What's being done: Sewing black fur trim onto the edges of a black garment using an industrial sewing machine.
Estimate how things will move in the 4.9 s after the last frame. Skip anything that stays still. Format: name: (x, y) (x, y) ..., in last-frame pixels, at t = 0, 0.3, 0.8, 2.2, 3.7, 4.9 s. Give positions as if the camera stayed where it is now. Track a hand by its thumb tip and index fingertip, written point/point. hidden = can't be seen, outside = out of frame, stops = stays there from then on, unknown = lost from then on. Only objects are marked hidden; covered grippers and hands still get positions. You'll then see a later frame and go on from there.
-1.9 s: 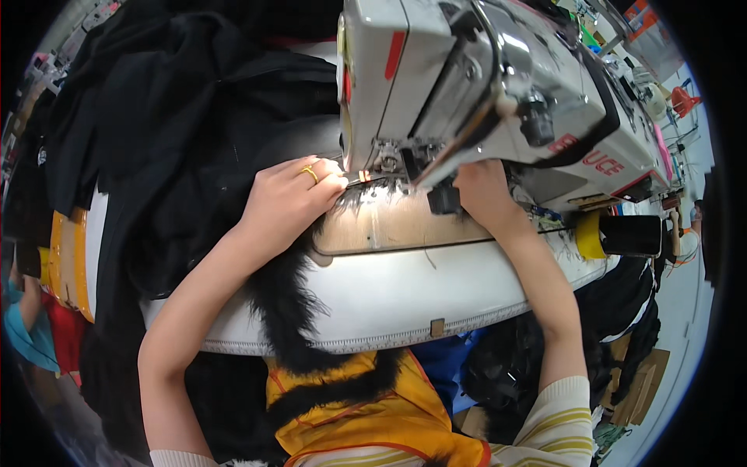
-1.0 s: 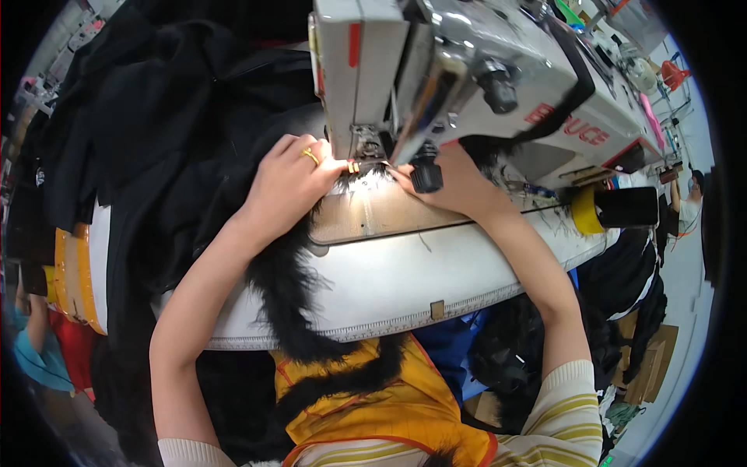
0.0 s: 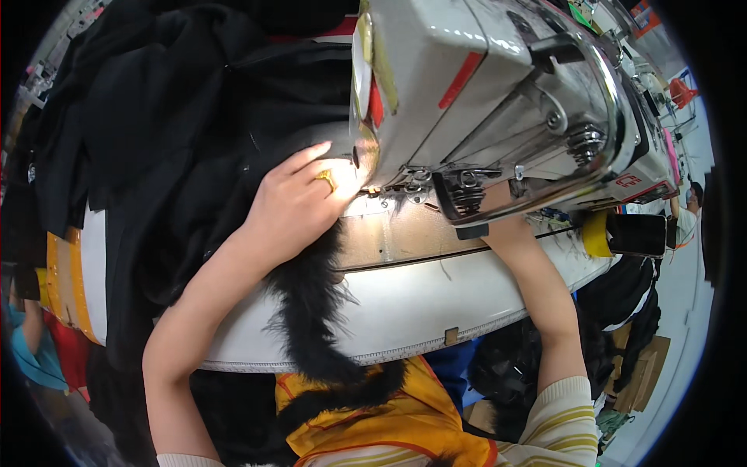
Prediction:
black garment: (216, 134) (212, 135) (210, 146) (204, 162) (202, 133) (201, 126)
black fur trim strip: (307, 286) (304, 281) (311, 331) (281, 333) (264, 299) (257, 287)
left hand: (332, 201)/(347, 185) (338, 194)/(337, 158) (338, 247)/(349, 212) (340, 240)/(352, 223) (336, 217)/(343, 202) (327, 180)/(328, 166)
right hand: (448, 191)/(457, 199) (443, 181)/(441, 176) (432, 218)/(410, 200) (414, 222)/(393, 200) (429, 203)/(419, 191) (435, 165)/(429, 154)

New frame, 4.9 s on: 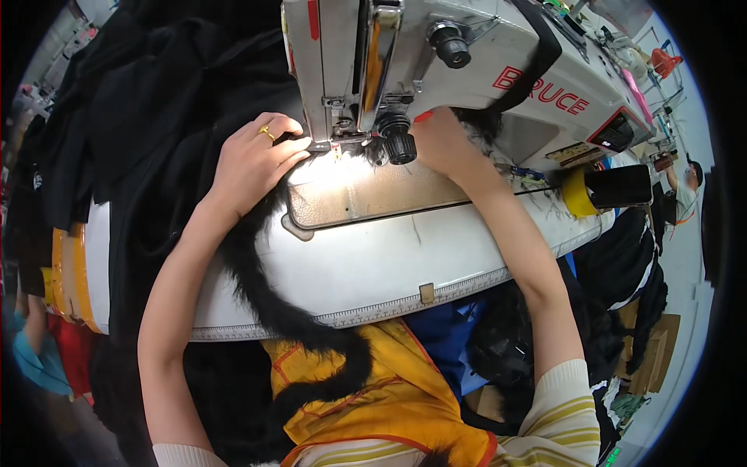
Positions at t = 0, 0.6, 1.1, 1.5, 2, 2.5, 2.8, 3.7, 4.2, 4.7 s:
black garment: (193, 117) (193, 119) (196, 111) (190, 103) (191, 117) (197, 122) (200, 112) (178, 121) (196, 133) (198, 146)
black fur trim strip: (243, 257) (264, 256) (270, 253) (268, 248) (265, 257) (268, 256) (267, 257) (241, 256) (255, 261) (261, 301)
left hand: (300, 155)/(301, 143) (320, 163)/(319, 156) (308, 168)/(313, 159) (309, 166)/(307, 155) (304, 171)/(311, 156) (309, 172)/(315, 160) (311, 167)/(319, 157) (257, 208)/(262, 160) (303, 189)/(320, 175) (325, 195)/(333, 172)
right hand: (400, 138)/(394, 128) (433, 144)/(400, 132) (429, 140)/(411, 129) (402, 160)/(387, 146) (420, 173)/(387, 149) (419, 157)/(401, 143) (417, 151)/(398, 137) (435, 162)/(402, 147) (389, 194)/(361, 164) (368, 186)/(361, 181)

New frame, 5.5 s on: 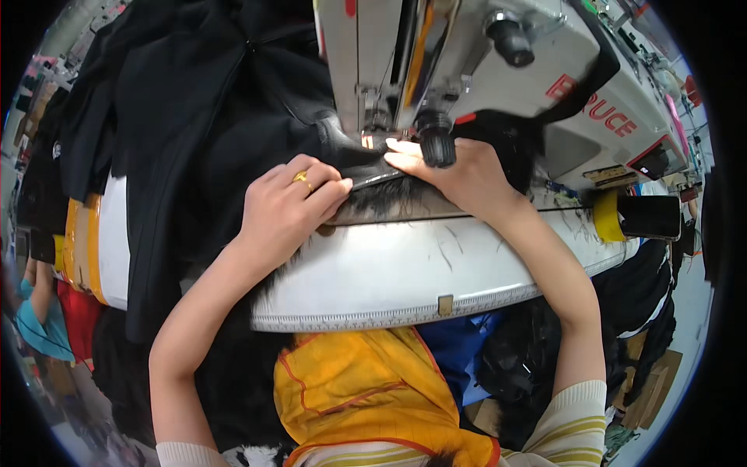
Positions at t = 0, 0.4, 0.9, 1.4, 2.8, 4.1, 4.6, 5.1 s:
black garment: (228, 128) (233, 116) (228, 98) (227, 93) (225, 113) (218, 110) (229, 103) (231, 106)
black fur trim strip: (268, 286) (275, 289) (270, 246) (272, 243) (301, 245) (295, 257) (307, 241) (303, 237)
left hand: (340, 195)/(346, 185) (338, 211)/(344, 201) (345, 164)/(336, 157) (350, 157)/(334, 144) (348, 160)/(345, 153) (340, 178)/(335, 175) (345, 167)/(345, 158) (342, 157)/(344, 146)
right hand: (431, 176)/(411, 162) (427, 183)/(407, 172) (430, 143)/(430, 130) (438, 140)/(435, 138) (460, 132)/(461, 128) (478, 156)/(450, 128) (455, 163)/(461, 164) (460, 151)/(466, 148)

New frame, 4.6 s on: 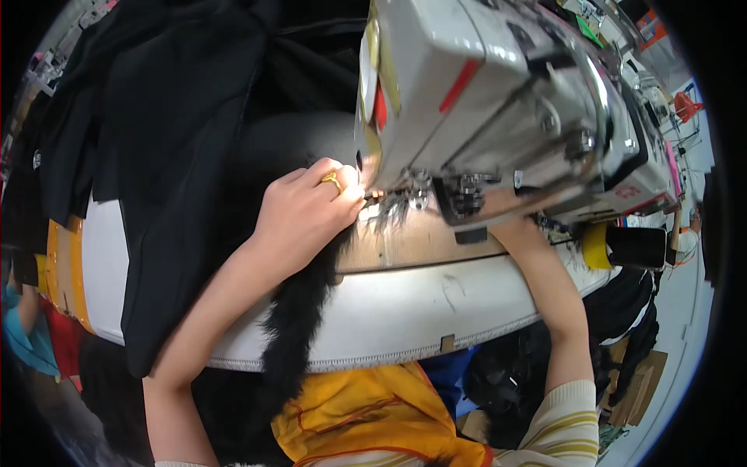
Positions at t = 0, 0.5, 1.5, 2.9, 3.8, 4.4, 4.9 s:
black garment: (222, 128) (225, 132) (217, 127) (219, 131) (207, 139) (208, 139) (201, 126)
black fur trim strip: (308, 280) (304, 276) (299, 286) (301, 274) (338, 277) (316, 309) (312, 283)
left hand: (350, 208)/(351, 200) (346, 196)/(349, 185) (354, 208)/(357, 190) (354, 199)/(357, 185) (360, 228)/(351, 220) (341, 234)/(357, 219) (345, 219)/(356, 203)
right hand: (455, 198)/(460, 199) (460, 186)/(466, 183) (479, 191)/(484, 186) (471, 171)/(452, 160) (387, 240)/(382, 210) (395, 230)/(385, 217) (416, 209)/(414, 206)

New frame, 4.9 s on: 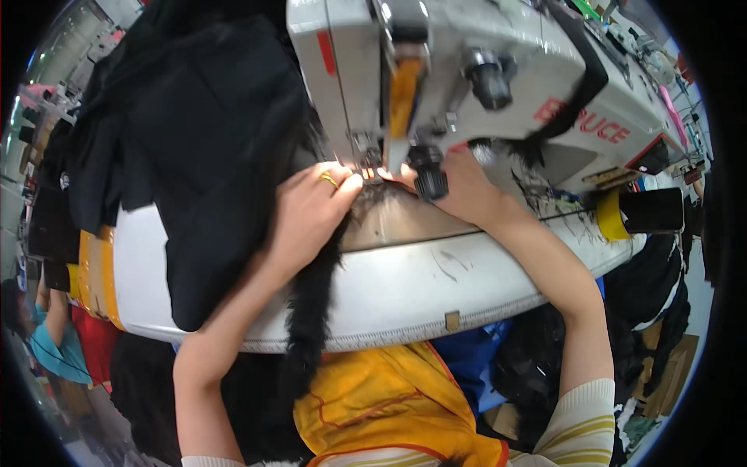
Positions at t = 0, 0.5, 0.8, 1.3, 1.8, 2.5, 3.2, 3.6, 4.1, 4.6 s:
black garment: (210, 134) (220, 124) (215, 120) (217, 131) (231, 128) (227, 112) (209, 121) (198, 154) (218, 142) (226, 121)
black fur trim strip: (319, 266) (307, 250) (306, 249) (301, 266) (314, 268) (303, 246) (360, 245) (367, 255) (376, 251) (374, 256)
left hand: (345, 204)/(353, 188) (338, 193)/(351, 182) (342, 182)/(349, 173) (331, 201)/(336, 191) (354, 190)/(359, 174) (284, 198)/(296, 170) (268, 206)/(274, 175) (141, 172)/(152, 135) (273, 81)/(262, 29) (250, 69)/(249, 29)
right hand: (414, 191)/(412, 188) (414, 189)/(419, 188) (413, 181)/(414, 182) (433, 181)/(427, 178) (459, 158)/(456, 149) (452, 157)/(448, 148) (431, 219)/(402, 192) (422, 215)/(393, 200) (424, 232)/(409, 213) (419, 243)/(403, 214)

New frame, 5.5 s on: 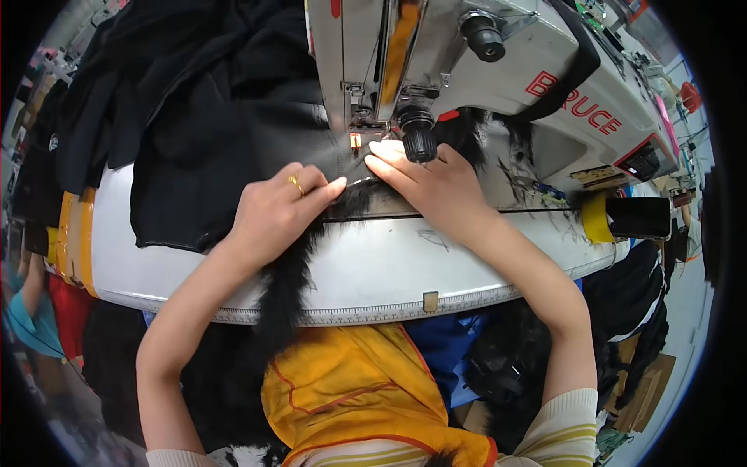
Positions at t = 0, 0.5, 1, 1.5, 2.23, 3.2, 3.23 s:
black garment: (228, 123) (217, 95) (220, 96) (216, 99) (220, 98) (219, 108) (219, 108)
black fur trim strip: (292, 257) (288, 225) (289, 223) (289, 234) (288, 217) (289, 240) (289, 241)
left hand: (322, 198)/(334, 186) (328, 160)/(338, 150) (333, 155)/(334, 149) (341, 165)/(336, 151) (326, 151)/(340, 138) (335, 172)/(337, 158) (333, 174)/(337, 160)
right hand: (410, 181)/(378, 161) (431, 150)/(429, 146) (425, 156)/(427, 151) (388, 171)/(403, 169) (395, 157)/(398, 158) (425, 160)/(426, 156) (425, 162)/(427, 158)

